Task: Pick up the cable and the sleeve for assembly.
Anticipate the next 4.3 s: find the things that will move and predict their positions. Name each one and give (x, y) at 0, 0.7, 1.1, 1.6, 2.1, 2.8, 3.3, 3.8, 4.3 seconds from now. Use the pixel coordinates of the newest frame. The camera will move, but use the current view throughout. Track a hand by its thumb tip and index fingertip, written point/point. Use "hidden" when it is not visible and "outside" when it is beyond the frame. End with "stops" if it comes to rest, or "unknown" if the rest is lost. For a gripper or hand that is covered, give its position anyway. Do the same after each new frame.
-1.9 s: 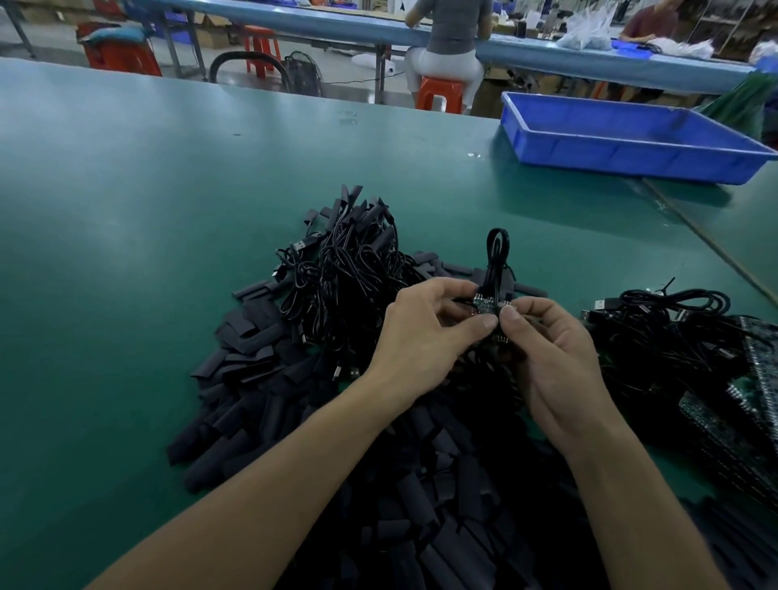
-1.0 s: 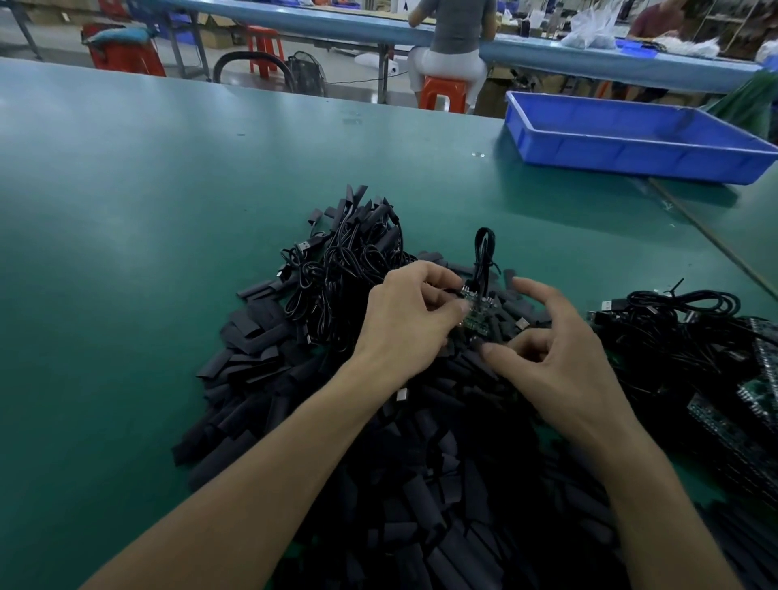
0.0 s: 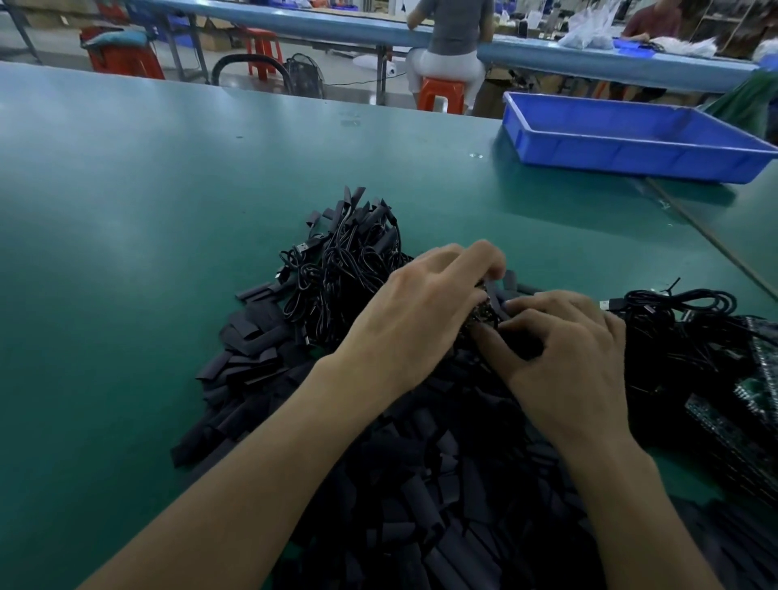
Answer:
bunch of black cables with joined circuit boards: (490, 319) (492, 335) (491, 341) (545, 336) (602, 380) stops
black USB cable with circuit board: hidden hidden hidden (395, 311) (414, 320) (395, 361) (384, 373) stops
black tubular sleeve: hidden hidden hidden hidden hidden (467, 328) (471, 345) (498, 327) (501, 330)
left hand: (481, 290)/(489, 272) (489, 316)/(473, 316) (491, 316)/(486, 324) (404, 202)/(411, 226) (424, 225)/(439, 193) (434, 312)/(438, 296) (432, 319)/(440, 310) (447, 319)/(450, 311) (449, 320)/(452, 314)
right hand: (478, 328)/(494, 334) (490, 314)/(491, 312) (494, 314)/(478, 313) (558, 318)/(572, 289) (435, 353)/(444, 308) (461, 332)/(470, 333) (459, 355)/(457, 331) (478, 330)/(485, 306) (482, 327)/(487, 311)

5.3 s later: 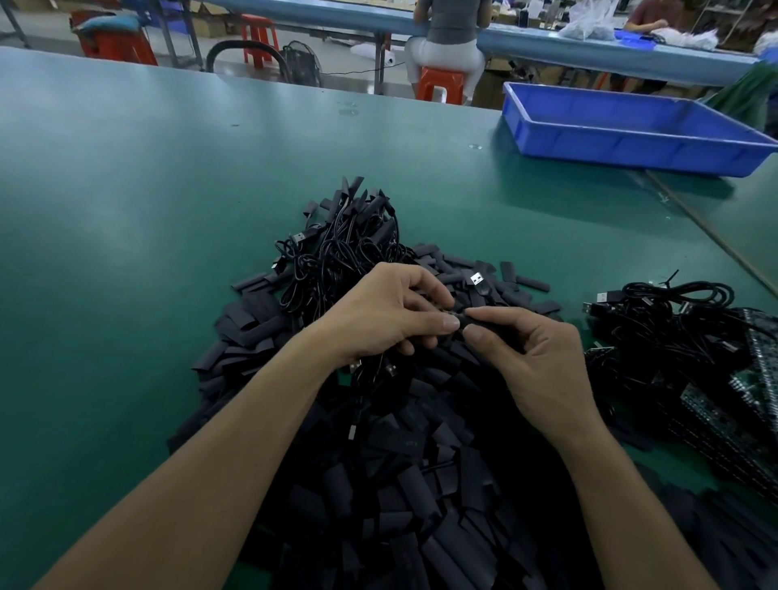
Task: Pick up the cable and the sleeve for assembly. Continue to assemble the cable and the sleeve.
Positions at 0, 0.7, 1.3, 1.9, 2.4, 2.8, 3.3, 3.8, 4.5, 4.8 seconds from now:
bunch of black cables with joined circuit boards: (601, 372) (601, 372) (601, 372) (601, 372) (567, 351) (543, 335) (515, 317) (517, 333) (491, 308) (487, 334)
black USB cable with circuit board: (377, 369) (378, 371) (379, 374) (386, 375) (392, 376) (394, 377) (386, 286) (366, 263) (350, 259) (350, 259)
black tubular sleeve: (486, 326) (485, 325) (486, 328) (486, 323) (474, 304) (479, 302) (410, 191) (356, 191) hidden hidden
left hand: (456, 321)/(447, 308) (448, 316)/(444, 332) (450, 322)/(449, 336) (450, 322)/(454, 335) (449, 315)/(451, 328) (454, 317)/(456, 330) (395, 219)/(396, 223) (366, 187)/(354, 180) (456, 286)/(451, 281) (446, 321)/(440, 320)
right hand: (465, 333)/(467, 310) (467, 326)/(472, 306) (465, 329)/(468, 309) (464, 324)/(481, 289) (471, 313)/(495, 284) (479, 310)/(501, 278) (511, 325)/(507, 306) (520, 336)/(514, 317) (483, 321)/(513, 287) (519, 328)/(505, 301)

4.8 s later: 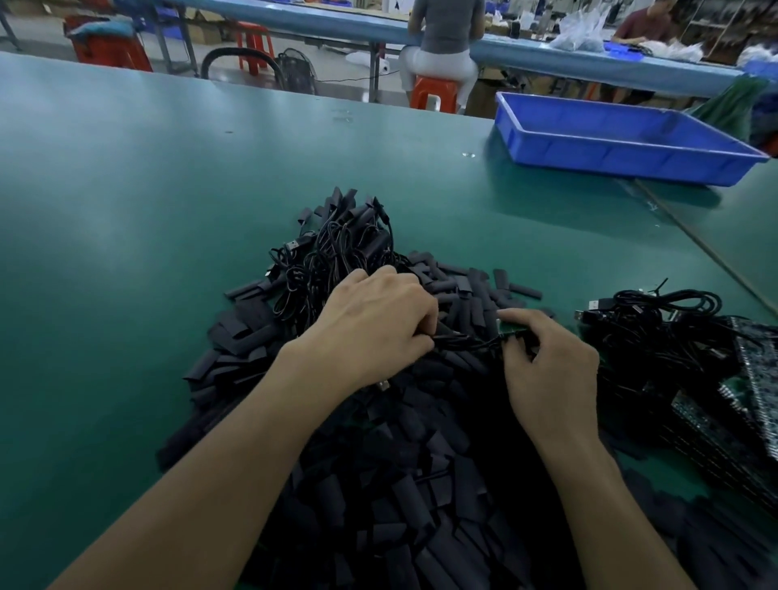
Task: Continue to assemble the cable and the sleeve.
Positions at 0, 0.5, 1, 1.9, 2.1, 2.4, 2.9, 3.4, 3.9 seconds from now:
bunch of black cables with joined circuit boards: (480, 342) (494, 322) (495, 321) (480, 334) (482, 338) (478, 344) (538, 350) (568, 372) (568, 372)
black USB cable with circuit board: hidden hidden hidden hidden hidden hidden (405, 266) (415, 334) (414, 319)
left hand: (439, 329)/(433, 327) (491, 318)/(481, 290) (498, 296)/(480, 283) (481, 306)/(471, 297) (481, 305)/(472, 307) (481, 315)/(467, 316) (392, 204)/(398, 218) (444, 284)/(418, 313) (434, 261)/(453, 283)
right hand: (512, 335)/(497, 308) (499, 319)/(508, 265) (486, 316)/(492, 291) (482, 311)/(486, 318) (488, 308)/(486, 314) (484, 309)/(463, 308) (578, 294)/(577, 297) (440, 357)/(438, 336) (446, 350)/(441, 346)

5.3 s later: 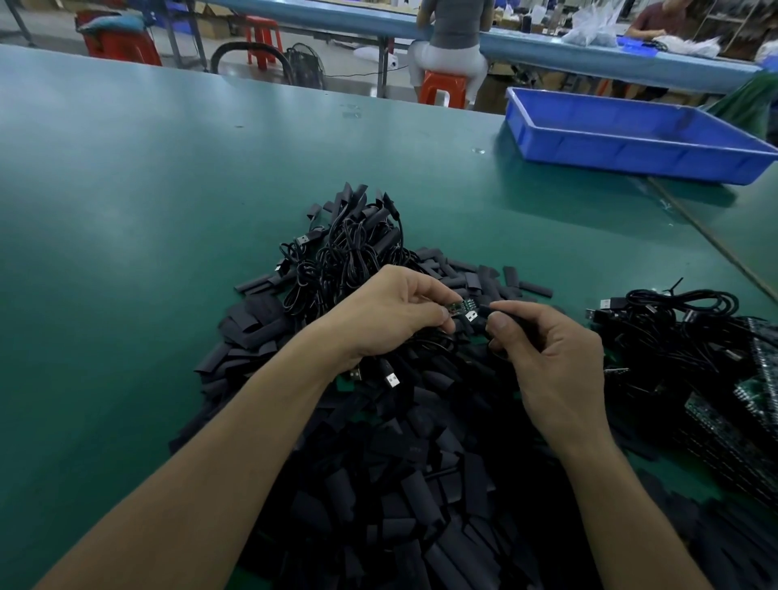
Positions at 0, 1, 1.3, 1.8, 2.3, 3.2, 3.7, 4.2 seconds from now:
black USB cable with circuit board: (428, 338) (424, 350) (425, 353) (424, 353) (424, 355) (426, 362) (433, 353) (438, 354)
black tubular sleeve: (511, 322) (494, 334) (501, 330) (495, 333) (494, 334) (485, 335) (490, 317) (495, 309)
left hand: (446, 312)/(462, 306) (456, 329)/(452, 319) (460, 332)/(453, 324) (454, 327)/(458, 324) (448, 335)/(459, 324) (452, 346)/(470, 314) (470, 329)/(465, 301) (474, 330)/(473, 304)
right hand: (492, 315)/(492, 304) (467, 337)/(470, 319) (477, 327)/(479, 314) (470, 330)/(474, 312) (468, 336)/(473, 310) (464, 338)/(469, 326) (488, 309)/(509, 290) (500, 309)/(517, 281)

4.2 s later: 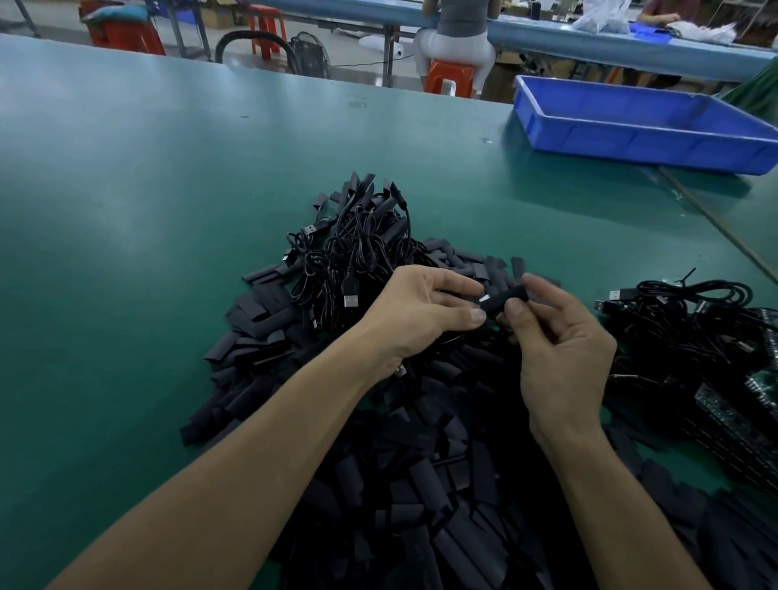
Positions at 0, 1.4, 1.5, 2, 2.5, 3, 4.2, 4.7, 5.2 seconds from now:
black USB cable with circuit board: (445, 344) (465, 364) (464, 364) (464, 367) (468, 368) (468, 372) (474, 370) stops
black tubular sleeve: (503, 299) (491, 307) (489, 309) (484, 312) (494, 325) (490, 324) (503, 316) (503, 319) (494, 316)
left hand: (482, 320)/(481, 294) (486, 327)/(476, 340) (484, 329)/(474, 341) (486, 329)/(473, 341) (491, 333)/(476, 342) (491, 333)/(475, 347) (500, 338)/(484, 347) (500, 340)/(483, 350) (495, 335)/(479, 346)
right hand: (508, 299)/(526, 270) (493, 309)/(506, 283) (492, 310)/(506, 286) (482, 314)/(493, 288) (493, 305)/(495, 298) (486, 308)/(490, 303) (517, 299)/(528, 293) (520, 299)/(528, 292) (500, 303)/(515, 283)

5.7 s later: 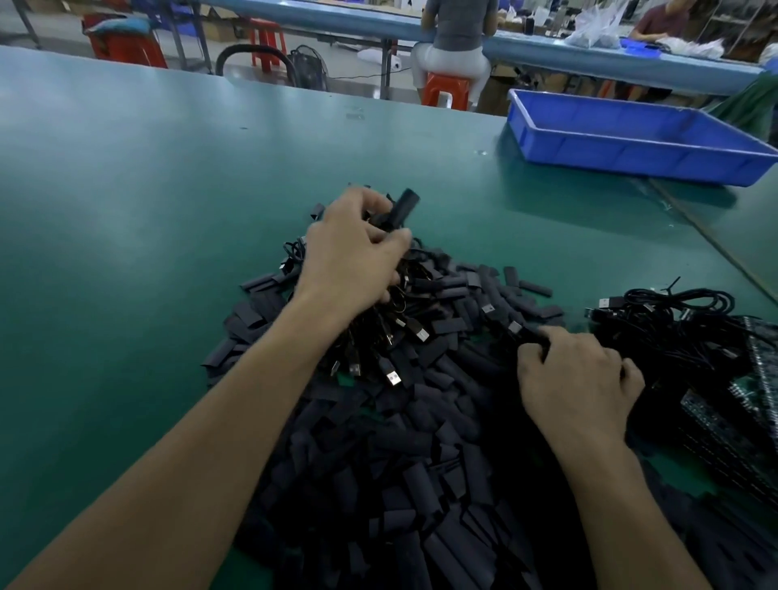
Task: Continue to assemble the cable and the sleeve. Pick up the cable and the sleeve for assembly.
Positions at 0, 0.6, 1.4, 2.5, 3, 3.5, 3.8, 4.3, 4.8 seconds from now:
bunch of black cables with joined circuit boards: (535, 337) (521, 346) (485, 324) (607, 378) stops
black USB cable with circuit board: (395, 286) (356, 241) stops
black USB cable with circuit board: hidden hidden hidden (426, 310) (434, 368) (444, 372) (430, 369) (403, 370) (399, 364)
black tubular sleeve: hidden hidden hidden hidden (489, 357) (507, 333) (513, 335) (503, 327) (498, 330)
left hand: (405, 230)/(393, 210) (420, 257)/(435, 223) (471, 317)/(470, 290) (426, 242)/(450, 282) (466, 320)/(447, 345) (480, 336)/(462, 315) (450, 306)/(447, 319) (453, 297)/(453, 315) (439, 291)/(440, 304)
right hand: (535, 345)/(538, 332) (501, 351)/(521, 320) (508, 304)/(535, 298) (481, 335)/(486, 317) (459, 362)/(478, 352) (497, 322)/(493, 315) (494, 328)/(496, 312) (481, 326)/(487, 300) (477, 325)/(479, 312)

